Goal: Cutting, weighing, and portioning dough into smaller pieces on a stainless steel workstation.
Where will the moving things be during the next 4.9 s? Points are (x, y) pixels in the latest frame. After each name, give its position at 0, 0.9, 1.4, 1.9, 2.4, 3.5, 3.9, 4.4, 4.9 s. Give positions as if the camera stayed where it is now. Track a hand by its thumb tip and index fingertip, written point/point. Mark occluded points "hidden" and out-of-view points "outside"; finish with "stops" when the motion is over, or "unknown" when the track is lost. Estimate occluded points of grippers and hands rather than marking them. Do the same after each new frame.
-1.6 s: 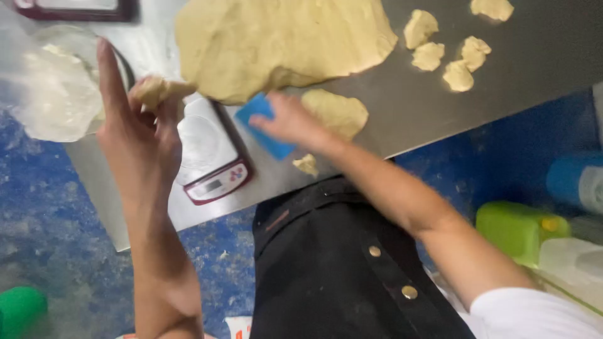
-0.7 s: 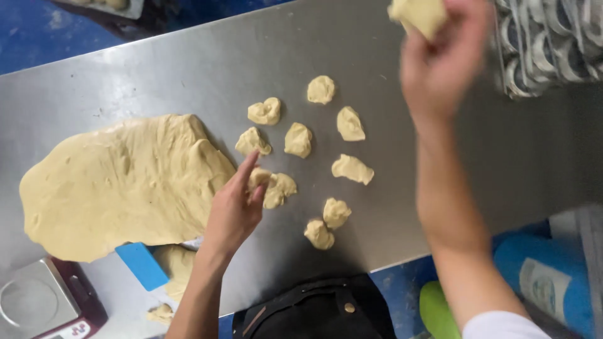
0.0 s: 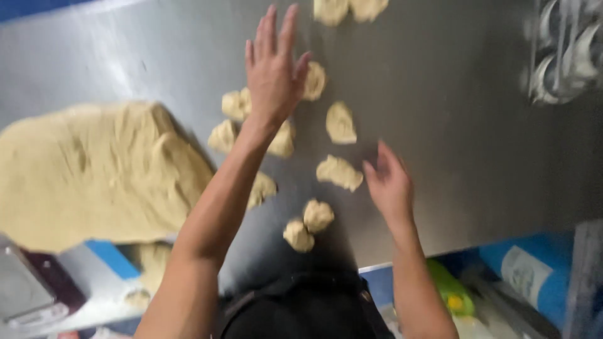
small dough piece: (262, 188) (255, 179) (243, 154) outside (269, 0) outside stops
small dough piece: (339, 172) (339, 172) (339, 172) (315, 169) (319, 105) (247, 38) stops
small dough piece: (283, 139) (283, 139) (283, 139) (283, 139) (283, 139) (283, 139) (283, 139) (253, 146) (215, 39)
small dough piece: (222, 137) (222, 137) (222, 137) (222, 137) (222, 137) (209, 126) (147, 106) (193, 7) outside
small dough piece: (236, 104) (236, 104) (236, 104) (236, 104) (236, 104) (208, 97) outside outside outside
small dough piece: (314, 81) (303, 68) (324, 56) (299, 34) stops
left hand: (307, 57)/(289, 10) (259, 196)/(253, 166) (259, 167)/(254, 133) (287, 29)/outside (302, 12)/outside (226, 135)/(224, 123) (179, 108)/(162, 92) outside (256, 154)/(238, 138)
right hand: (366, 168)/(381, 146) (295, 77)/(313, 54) (308, 101)/(333, 52) (326, 181)/(326, 164) (334, 116)/(340, 101) (225, 112)/(224, 87) (218, 12)/outside (266, 160)/(262, 142) (239, 78)/(233, 42)

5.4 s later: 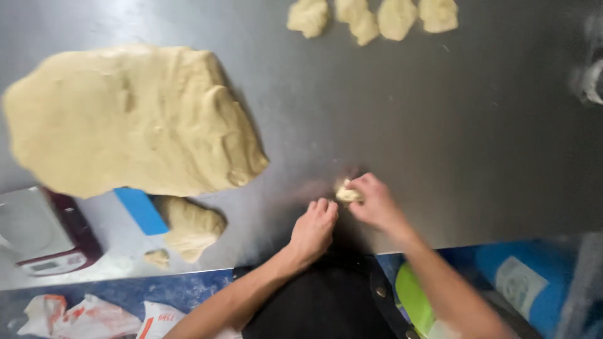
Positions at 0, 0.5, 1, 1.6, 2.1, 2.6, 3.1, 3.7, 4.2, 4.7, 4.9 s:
blue plastic dough scraper: (141, 211) (141, 211) (141, 211) (141, 211) (154, 237) (189, 304) (212, 301) (180, 289) (194, 262) outside (224, 270)
medium slab of dough: (192, 227) (192, 227) (192, 227) (192, 227) (192, 227) (179, 258) (179, 268) (158, 265) (139, 268) outside (163, 321)
small dough piece: (348, 193) (249, 10) (266, 29) (266, 29) hidden hidden hidden hidden hidden hidden hidden
small dough piece: (294, 198) (235, 140) outside hidden hidden hidden hidden hidden hidden hidden hidden
left hand: (326, 224)/(332, 209) (240, 152)/(218, 112) outside outside/(235, 319) (92, 301)/(87, 291) (192, 269)/(170, 250) (168, 258)/(164, 242) (167, 235)/(165, 217) (150, 253)/(153, 236) outside outside/(242, 285)
right hand: (354, 199)/(350, 180) (257, 40)/(244, 5) (332, 178)/(338, 144) (273, 194)/(268, 166) (162, 227)/(179, 208) (209, 285)/(216, 271) (227, 279)/(236, 262) (196, 271)/(203, 257) (195, 245)/(202, 239) outside (233, 252)/(244, 239)

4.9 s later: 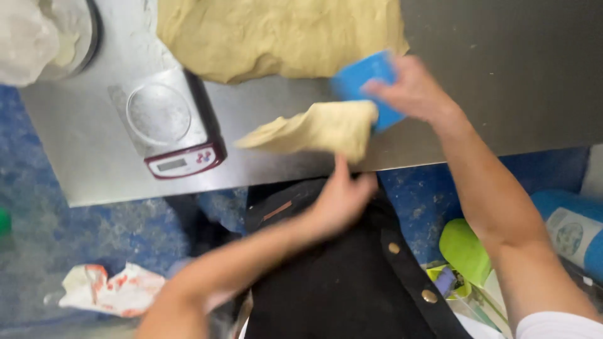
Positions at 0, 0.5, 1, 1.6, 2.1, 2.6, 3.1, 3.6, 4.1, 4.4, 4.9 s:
blue plastic dough scraper: (370, 89) (359, 128) (283, 95) (297, 96) (337, 105) (353, 112) (322, 139) (268, 109) (352, 125) (353, 134) (299, 122)
medium slab of dough: (320, 130) (331, 110) (350, 113) (350, 113) (350, 113) (350, 113) (307, 118) (318, 129) (318, 129) (330, 120) (354, 110)
small dough piece: hidden hidden (282, 129) (245, 112) (174, 97) (174, 107) stops
left hand: (373, 178)/(354, 148) (298, 121)/(289, 109) (275, 120)/(275, 115) (233, 109)/(227, 93) (162, 96)/(145, 76) (291, 107)/(284, 103) (270, 128)/(270, 134) (246, 115)/(228, 103) (295, 117)/(285, 119) (309, 113)/(302, 118) (290, 123)/(293, 130)
right hand: (368, 87)/(373, 80) (356, 124)/(362, 112) (281, 94)/(286, 85) (298, 100)/(307, 94) (333, 95)/(339, 88) (349, 103)/(357, 93) (316, 131)/(319, 120) (263, 99)/(264, 89) (353, 114)/(357, 110) (352, 122)/(357, 118) (296, 117)/(304, 108)

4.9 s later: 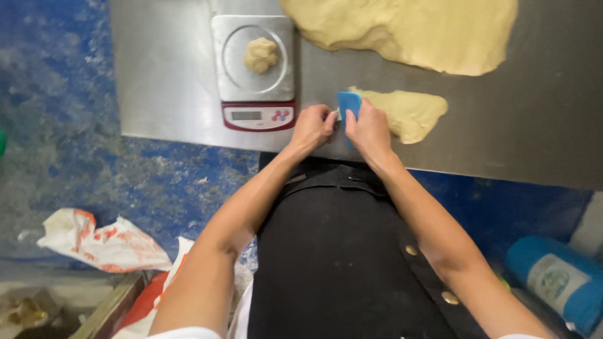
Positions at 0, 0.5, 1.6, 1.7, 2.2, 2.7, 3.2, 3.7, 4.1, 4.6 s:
blue plastic dough scraper: (350, 113) (359, 117) (312, 95) (278, 81) (304, 73) (377, 119) (363, 109) (236, 68) (354, 117) (376, 103)
left hand: (334, 112)/(333, 120) (280, 65)/(249, 36) (267, 81)/(248, 82) (255, 76)/(249, 80) (255, 92)/(251, 90) (363, 119)/(353, 105) (244, 77)/(242, 75) (235, 81)/(233, 79) (276, 100)/(273, 91) (358, 116)/(357, 110)
right hand: (346, 107)/(354, 101) (356, 109)/(363, 102) (312, 92)/(318, 78) (281, 87)/(289, 67) (324, 80)/(318, 74) (373, 115)/(385, 103) (360, 104)/(373, 91) (245, 77)/(248, 68) (349, 112)/(351, 103) (375, 107)/(388, 101)

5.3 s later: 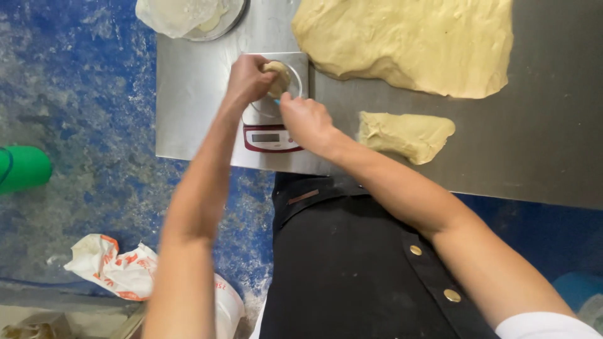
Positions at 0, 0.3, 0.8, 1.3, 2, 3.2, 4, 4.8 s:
blue plastic dough scraper: (279, 101) (337, 125) (434, 166) (370, 100) (413, 96) (405, 148) (436, 133) (383, 148)
medium slab of dough: (406, 136) (406, 136) (406, 136) (406, 136) (406, 136) (428, 129) (434, 133) (434, 133)
small dough piece: (276, 77) (394, 4) outside stops
small dough piece: hidden hidden hidden (369, 144) (312, 86) (311, 79) stops
left hand: (278, 70)/(273, 61) (414, 21)/(408, 11) (435, 90)/(429, 91) (350, 149)/(347, 144) (298, 104)/(289, 86) (370, 130)/(363, 132) (334, 102)/(327, 94) (370, 145)/(365, 144)
right hand: (291, 118)/(292, 108) (304, 133)/(297, 119) (433, 157)/(442, 149) (371, 108)/(376, 109) (412, 84)/(412, 90) (401, 140)/(407, 133) (433, 123)/(441, 123) (382, 136)/(389, 132)

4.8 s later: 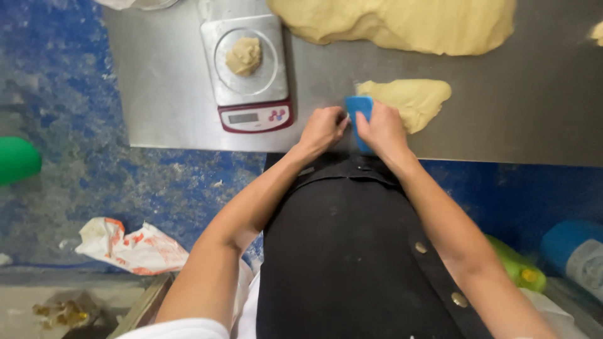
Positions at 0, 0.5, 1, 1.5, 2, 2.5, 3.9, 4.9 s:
blue plastic dough scraper: (360, 120) (374, 116) (409, 130) (363, 120) (366, 124) (424, 128) (321, 105) (420, 134)
medium slab of dough: (408, 102) (408, 102) (414, 100) (415, 103) (415, 103) (415, 103) (415, 103) (427, 97)
left hand: (347, 117)/(342, 116) (253, 44)/(244, 21) (375, 112)/(368, 109) (344, 116)/(348, 111) (258, 66)/(246, 43) (272, 57)/(266, 52) (270, 78)/(239, 40) (387, 132)/(373, 123)
right hand: (357, 106)/(365, 101) (372, 107)/(381, 106) (406, 120)/(413, 116) (362, 108)/(369, 104) (363, 116)/(369, 109) (422, 114)/(430, 110) (320, 102)/(328, 94) (419, 123)/(428, 117)

